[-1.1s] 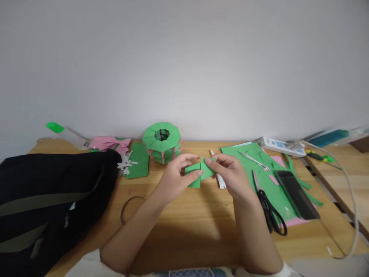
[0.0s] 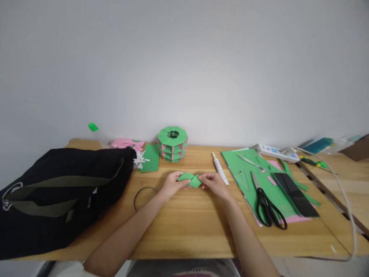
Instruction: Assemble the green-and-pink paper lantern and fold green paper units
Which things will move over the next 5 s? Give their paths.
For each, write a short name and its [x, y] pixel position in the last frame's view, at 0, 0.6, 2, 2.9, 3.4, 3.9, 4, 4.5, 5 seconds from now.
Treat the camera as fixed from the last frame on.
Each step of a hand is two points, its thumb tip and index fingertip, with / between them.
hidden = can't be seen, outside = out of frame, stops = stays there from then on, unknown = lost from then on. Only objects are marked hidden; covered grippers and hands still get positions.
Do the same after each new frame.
folded green paper unit: [190, 180] [187, 176] [189, 181] [187, 174] [186, 173] [189, 177] [190, 178] [192, 183] [190, 184]
left hand: [194, 181]/[189, 177] [189, 175]/[184, 172] [190, 181]/[185, 177] [188, 174]/[185, 175] [186, 173]/[184, 174] [188, 177]/[186, 180] [188, 178]/[187, 180] [188, 174]/[191, 180] [191, 184]/[189, 180]
right hand: [198, 176]/[198, 183] [196, 177]/[198, 182] [192, 177]/[192, 183] [202, 171]/[196, 165] [192, 181]/[189, 175] [196, 176]/[194, 173] [194, 177]/[193, 174] [194, 179]/[192, 179] [192, 178]/[192, 182]

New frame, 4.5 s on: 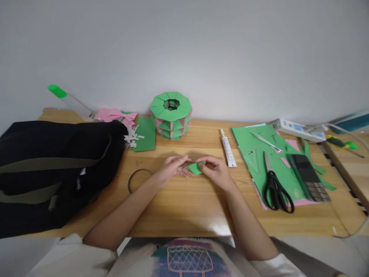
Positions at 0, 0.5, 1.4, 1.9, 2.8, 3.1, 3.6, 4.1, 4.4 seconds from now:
left hand: [190, 158]/[194, 163] [194, 168]/[191, 163] [199, 172]/[193, 170] [194, 165]/[190, 164] [195, 171]/[193, 162] [196, 175]/[192, 161] [196, 171]/[192, 160] [187, 155]/[186, 158] [184, 161]/[184, 158]
right hand: [197, 164]/[195, 162] [195, 162]/[195, 165] [194, 164]/[195, 167] [196, 162]/[195, 164] [198, 176]/[194, 170] [197, 175]/[196, 170] [200, 170]/[197, 160] [197, 173]/[196, 154] [196, 176]/[197, 171]

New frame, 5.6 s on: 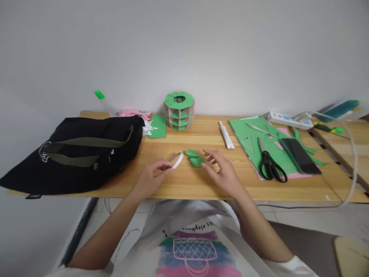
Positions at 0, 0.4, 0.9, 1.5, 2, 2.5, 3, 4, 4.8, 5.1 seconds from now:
roll of white tape: [175, 162] [204, 150] [213, 135] [215, 147] [213, 155] [213, 154] [211, 158] [213, 156] [193, 120] [183, 113]
black-handled scissors: [268, 160] [268, 160] [268, 160] [268, 160] [268, 160] [268, 160] [268, 160] [268, 160] [300, 151] [266, 139]
left hand: [172, 168]/[174, 168] [199, 159]/[200, 159] [211, 142]/[213, 134] [214, 148]/[222, 137] [212, 155]/[221, 145] [213, 154]/[218, 140] [211, 151]/[215, 144] [215, 148]/[215, 137] [196, 121]/[198, 107] [187, 114]/[190, 98]
right hand: [203, 163]/[201, 151] [214, 146]/[207, 138] [218, 131]/[212, 126] [217, 146]/[213, 142] [219, 154]/[214, 150] [218, 157]/[211, 150] [213, 162]/[207, 155] [219, 158]/[214, 155] [300, 156]/[284, 163] [269, 155]/[239, 163]

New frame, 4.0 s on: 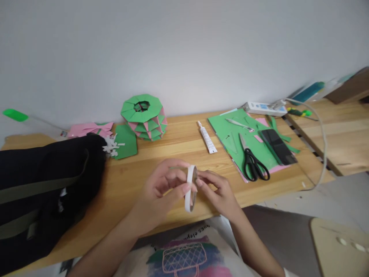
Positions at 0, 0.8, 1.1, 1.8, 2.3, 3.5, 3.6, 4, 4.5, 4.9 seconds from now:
roll of white tape: [191, 189] [156, 155] [138, 155] [141, 166] [144, 172] [126, 179] stops
black-handled scissors: [250, 158] [283, 158] [250, 167] [220, 170] [230, 161] [250, 156] stops
small piece of white tape: hidden hidden hidden hidden [153, 148] [174, 165] [176, 167] [184, 174] [182, 159] [181, 159]
left hand: [190, 185]/[188, 169] [157, 156]/[157, 131] [137, 154]/[139, 126] [143, 162]/[156, 135] [138, 171]/[154, 172] [166, 176]/[169, 165] [168, 178]/[170, 167] [169, 179]/[174, 169] [172, 191]/[176, 184] [174, 192]/[176, 182]
right hand: [200, 179]/[194, 175] [284, 166]/[267, 171] [255, 197]/[222, 192] [223, 186]/[226, 182] [234, 177]/[247, 175] [180, 169]/[176, 170] [179, 170]/[177, 171] [189, 177]/[188, 180] [186, 177]/[183, 163] [183, 177]/[180, 162]

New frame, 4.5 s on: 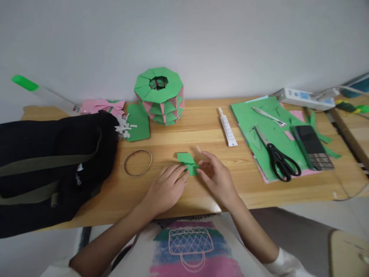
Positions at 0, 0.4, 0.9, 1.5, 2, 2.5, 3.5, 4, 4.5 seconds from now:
small piece of white tape: [198, 149] [196, 149] [192, 144] [187, 146] [189, 148] [194, 145] [192, 148] stops
left hand: [185, 181]/[189, 174] [185, 181]/[188, 172] [184, 181]/[187, 171] [186, 174]/[191, 168] [186, 174]/[189, 167] [185, 171]/[186, 164] stops
right hand: [200, 169]/[199, 153] [197, 168]/[195, 153] [196, 162]/[191, 146] [196, 162]/[188, 150] [195, 170]/[190, 152] [201, 160]/[193, 145] [200, 160]/[191, 148] [198, 165]/[188, 151] [197, 164]/[189, 148]

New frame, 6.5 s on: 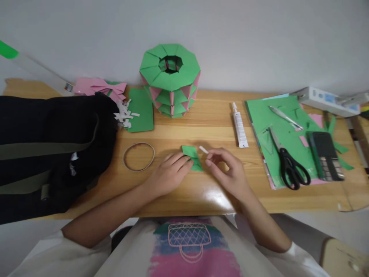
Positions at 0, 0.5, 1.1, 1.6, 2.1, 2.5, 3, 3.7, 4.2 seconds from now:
small piece of white tape: [204, 150] [193, 159] stops
left hand: [188, 168]/[192, 163] [187, 168]/[191, 164] [185, 168]/[192, 163] [183, 168]/[191, 164] [185, 170]/[191, 164] [185, 169]/[191, 165] [185, 169]/[191, 164] [181, 169]/[191, 164] [180, 168]/[193, 162]
right hand: [207, 162]/[205, 153] [197, 160]/[195, 164] [195, 159]/[194, 162] [195, 159]/[196, 163] [195, 157]/[197, 161] [196, 158]/[203, 164] [204, 168]/[193, 159] [202, 168]/[192, 160] [204, 170]/[197, 162]

